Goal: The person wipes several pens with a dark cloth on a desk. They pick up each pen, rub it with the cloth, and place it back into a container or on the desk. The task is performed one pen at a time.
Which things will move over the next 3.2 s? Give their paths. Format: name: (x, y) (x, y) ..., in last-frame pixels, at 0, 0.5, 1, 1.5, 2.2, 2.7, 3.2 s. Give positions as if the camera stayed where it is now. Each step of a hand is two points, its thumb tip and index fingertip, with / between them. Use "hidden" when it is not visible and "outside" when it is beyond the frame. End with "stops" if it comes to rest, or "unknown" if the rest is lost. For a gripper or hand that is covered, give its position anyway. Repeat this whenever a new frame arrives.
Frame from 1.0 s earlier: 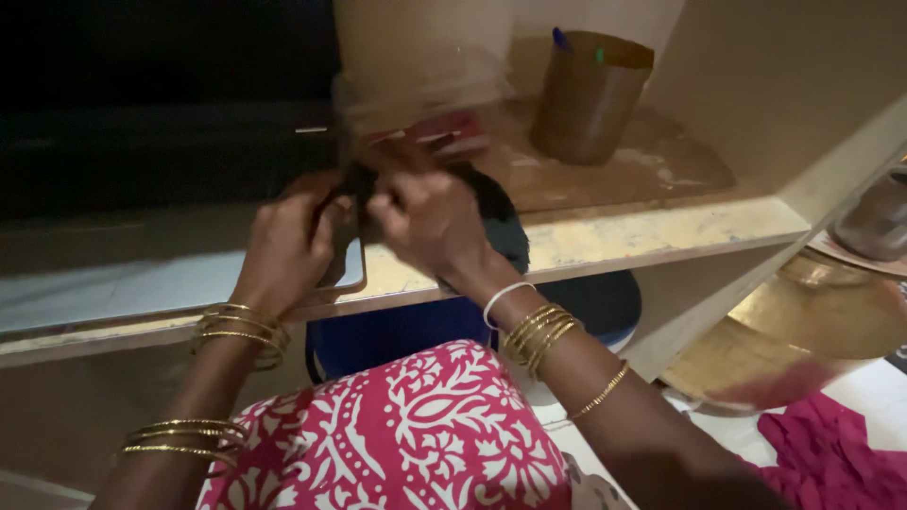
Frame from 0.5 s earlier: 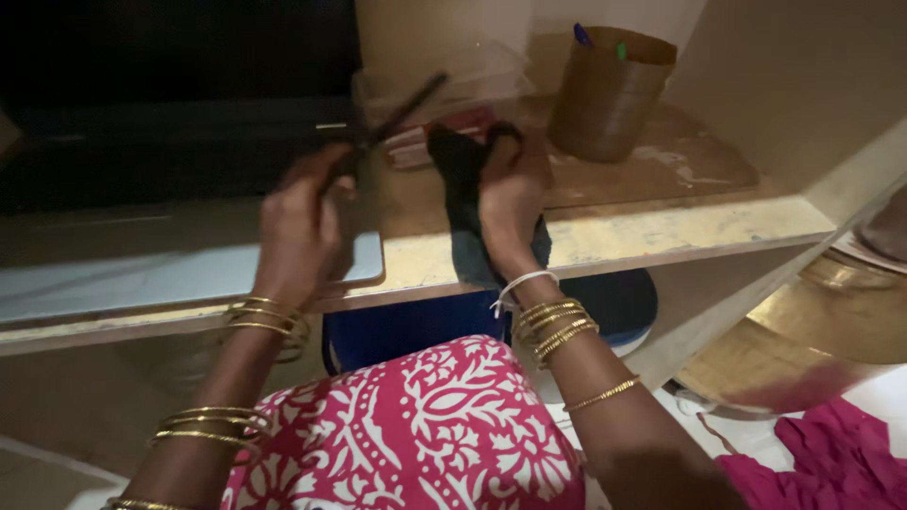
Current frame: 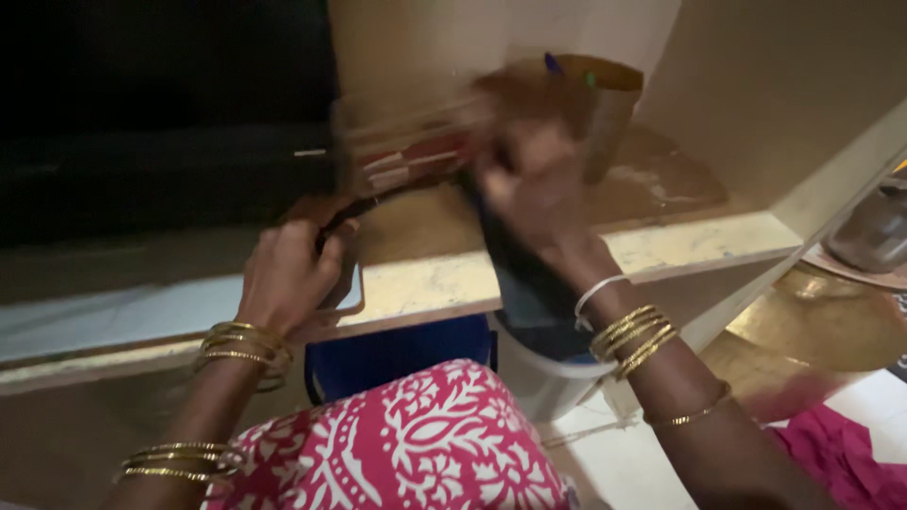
dark cloth: (527, 276) (541, 281) (551, 264) (533, 229) (646, 182) (636, 179) (651, 176)
black pen: (390, 195) (426, 177) (468, 128) (449, 147) hidden hidden hidden
blue-capped pen: (554, 65) (554, 65) (554, 65) (554, 65) (554, 65) (554, 65) outside
clear plastic box lid: (408, 116) (408, 116) (438, 74) (453, 58) (437, 86) stops
left hand: (343, 231)/(345, 201) (372, 187)/(371, 167) (358, 124)/(374, 72) (377, 93)/(385, 45) (575, 69)/(596, 22) (619, 155)/(627, 52) (616, 130)/(640, 9)
right hand: (494, 163)/(506, 137) (490, 180)/(469, 150) (532, 137)/(525, 110) (512, 90)/(508, 75) (644, 70)/(642, 56) (620, 57)/(613, 63) outside

